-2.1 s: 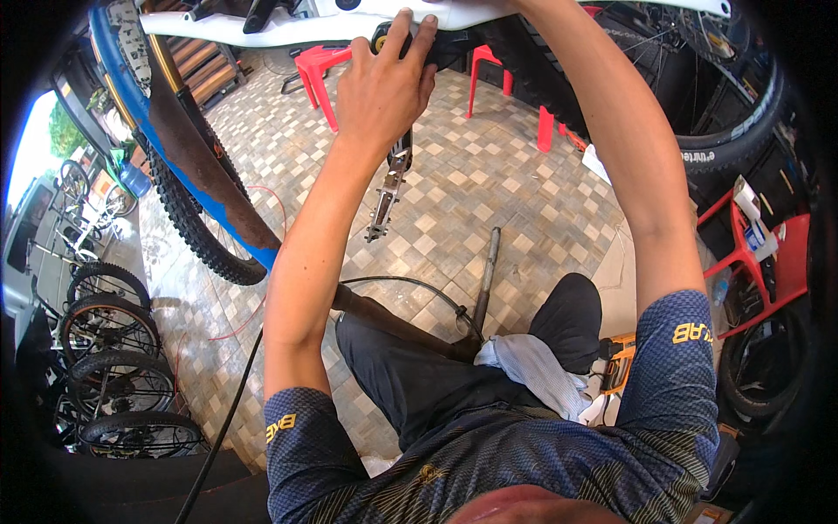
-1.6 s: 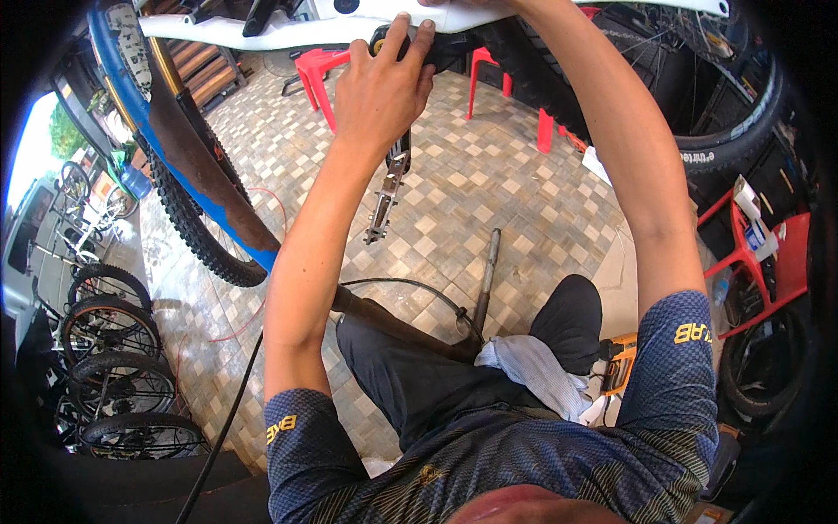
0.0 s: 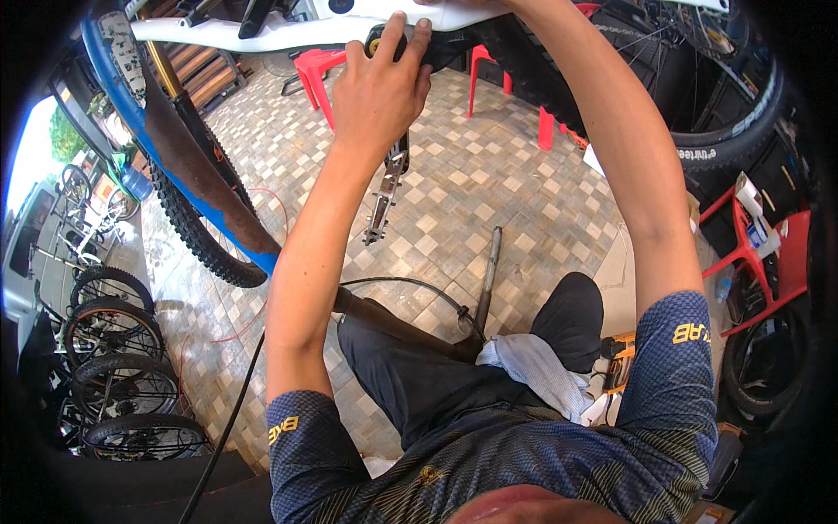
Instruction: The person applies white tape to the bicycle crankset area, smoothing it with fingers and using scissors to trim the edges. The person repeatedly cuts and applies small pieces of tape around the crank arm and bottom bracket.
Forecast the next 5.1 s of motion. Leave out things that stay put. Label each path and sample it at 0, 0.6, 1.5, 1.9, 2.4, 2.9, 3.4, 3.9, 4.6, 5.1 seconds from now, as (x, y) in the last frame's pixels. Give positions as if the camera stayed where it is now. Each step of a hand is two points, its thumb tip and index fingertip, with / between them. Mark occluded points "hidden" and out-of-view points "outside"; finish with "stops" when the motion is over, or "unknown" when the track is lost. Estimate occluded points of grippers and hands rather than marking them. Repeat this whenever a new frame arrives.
left hand: (421, 67)/(430, 27) (422, 67)/(431, 28) (423, 67)/(430, 28) (422, 68)/(431, 27) (423, 67)/(430, 28) (420, 67)/(429, 27) (398, 64)/(400, 28) unknown
right hand: outside outside outside outside outside outside (676, 150)/(674, 129) (631, 397)/(629, 396) (462, 17)/outside (428, 19)/outside

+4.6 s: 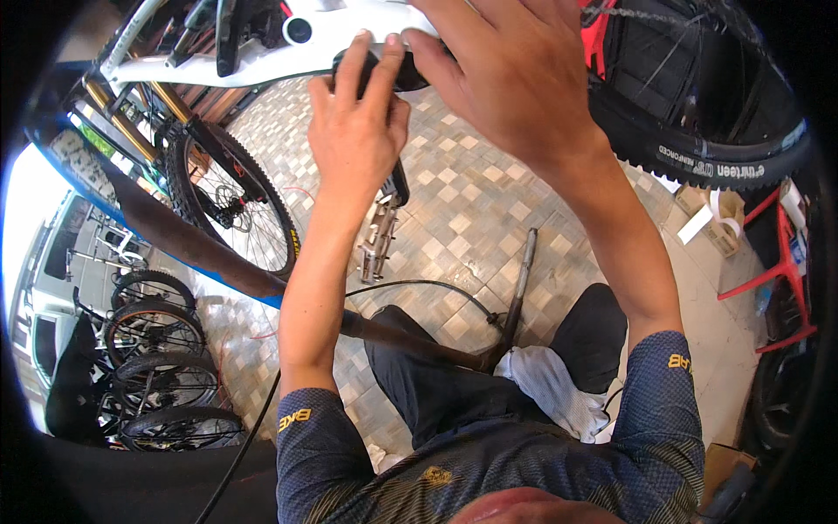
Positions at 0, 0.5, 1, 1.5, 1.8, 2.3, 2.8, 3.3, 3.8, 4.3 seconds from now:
left hand: (388, 99)/(397, 57) (403, 99)/(409, 50) (400, 100)/(405, 60) (400, 100)/(404, 60) (401, 94)/(404, 56) (406, 91)/(401, 47) (403, 90)/(397, 45) (404, 88)/(397, 52) (406, 91)/(394, 55) (406, 78)/(396, 49)
right hand: (428, 32)/outside (396, 35)/(381, 13) (427, 55)/(381, 31) (427, 48)/(394, 23) stops

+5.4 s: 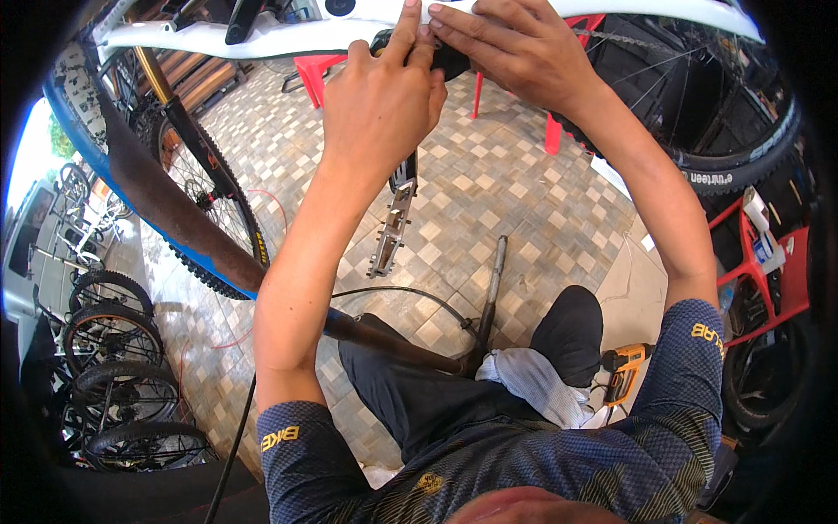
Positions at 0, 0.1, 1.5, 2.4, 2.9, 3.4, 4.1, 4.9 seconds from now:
black-handled scissors: hidden hidden hidden hidden (602, 378) (602, 378) (563, 387) (575, 380)
square piece of white tape: (426, 12) (425, 12) hidden hidden (578, 315) (585, 323) (581, 303) (582, 317)
left hand: (435, 72)/(425, 39) (435, 73)/(427, 38) (439, 76)/(433, 58) (427, 77)/(414, 45) (575, 308)/(569, 297) (593, 326)/(586, 322) (579, 298)/(575, 294) (579, 311)/(569, 317)
right hand: (478, 47)/(452, 23) (478, 47)/(452, 22) (490, 43)/(447, 9) (465, 14)/(478, 11) (572, 324)/(575, 324) (593, 344)/(593, 342) (549, 398)/(561, 398) (562, 387)/(563, 379)

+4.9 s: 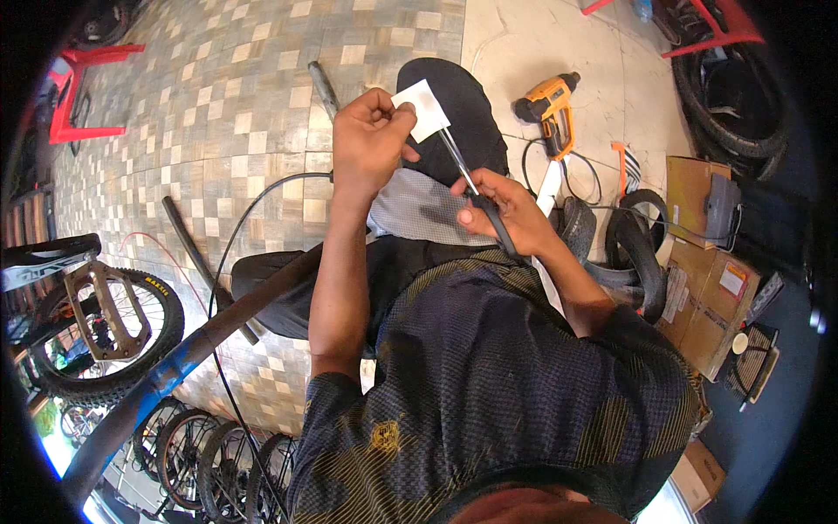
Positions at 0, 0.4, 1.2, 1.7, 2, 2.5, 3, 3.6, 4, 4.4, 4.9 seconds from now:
black-handled scissors: (473, 190) (468, 190) (473, 191) (474, 187) (476, 188) (475, 185) (476, 186) (478, 194) (497, 133) (278, 96) hidden
square piece of white tape: (422, 111) (430, 125) (438, 127) (440, 125) (440, 127) (449, 136) (451, 139) (454, 158) (374, 128) (233, 155) (53, 251)
left hand: (412, 105)/(401, 124) (421, 119)/(415, 133) (426, 120)/(424, 131) (428, 118)/(426, 129) (429, 120)/(428, 130) (440, 129)/(436, 139) (443, 133)/(439, 143) (451, 149)/(447, 157) (364, 122)/(367, 122) (229, 151)/(217, 133) (44, 287)/(34, 266)
right hand: (455, 216)/(456, 195) (444, 206)/(449, 194) (449, 204)/(456, 198) (452, 201)/(463, 200) (454, 203)/(463, 201) (454, 198)/(463, 195) (454, 199)/(466, 196) (459, 203)/(473, 207) (453, 177)/(461, 126) (277, 140)/(271, 73) unknown

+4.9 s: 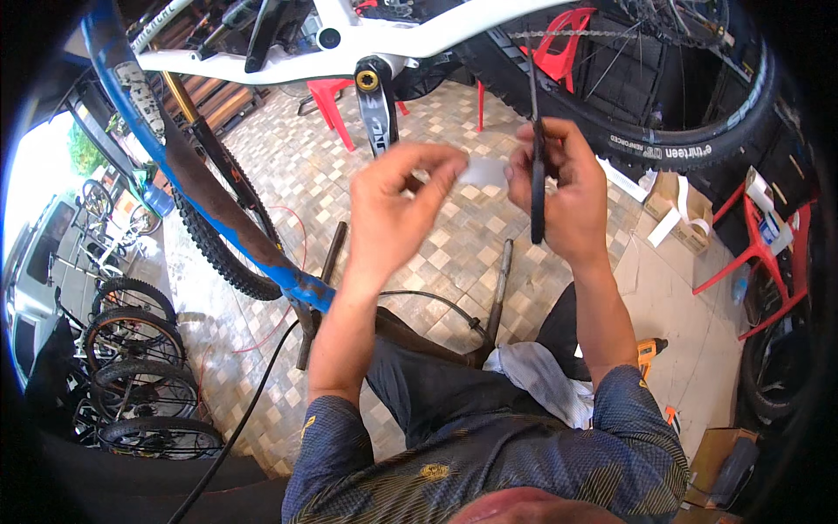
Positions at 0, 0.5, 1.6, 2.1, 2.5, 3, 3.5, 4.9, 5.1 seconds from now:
black-handled scissors: (537, 147) (481, 41) (539, 119) (417, 50) (394, 51) (389, 52) (520, 75) (589, 347) (590, 322)
square piece of white tape: (482, 172) (373, 39) (383, 35) (383, 33) (378, 35) (377, 34) (383, 34) hidden hidden
narrow strip of white tape: (579, 351) (579, 351) (579, 351) (579, 351) (579, 351) (579, 351) (579, 351) (579, 351) (571, 316)
left hand: (451, 164)/(453, 151) (364, 40)/(358, 39) (370, 33)/(356, 28) (373, 37)/(363, 24) (360, 45)/(361, 26) (358, 47)/(367, 22) (364, 46)/(368, 22) (335, 41)/(338, 20) (358, 47)/(362, 20)
right hand: (502, 172)/(519, 131) (451, 59)/(477, 30) (520, 82)/(494, 110) (408, 58)/(403, 34) (402, 62)/(391, 30) (400, 61)/(392, 32) (492, 72)/(500, 52) (576, 351)/(591, 355) (569, 324)/(578, 323)

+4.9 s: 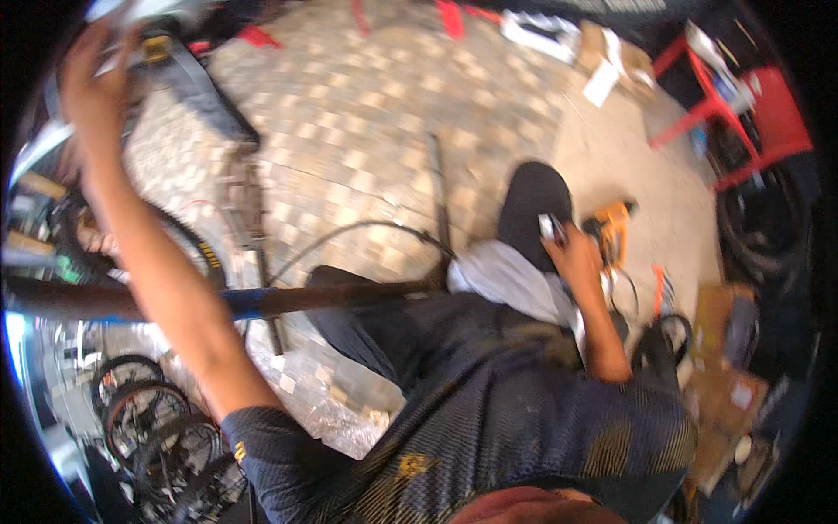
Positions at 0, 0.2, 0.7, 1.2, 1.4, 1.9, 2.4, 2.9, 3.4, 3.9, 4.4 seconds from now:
black-handled scissors: (559, 232) (553, 207) outside outside outside outside outside outside (481, 148) (553, 261) (545, 259)
narrow strip of white tape: (546, 228) (529, 206) outside outside outside outside outside outside (420, 146) (535, 272) (533, 271)
left hand: (127, 31)/(121, 10) (151, 19)/outside (151, 18)/outside stops
right hand: (546, 240)/(563, 240) (529, 215)/(538, 211) outside/(244, 0) outside outside outside outside outside (442, 171)/(468, 157) (544, 289)/(559, 274) (539, 284)/(548, 265)

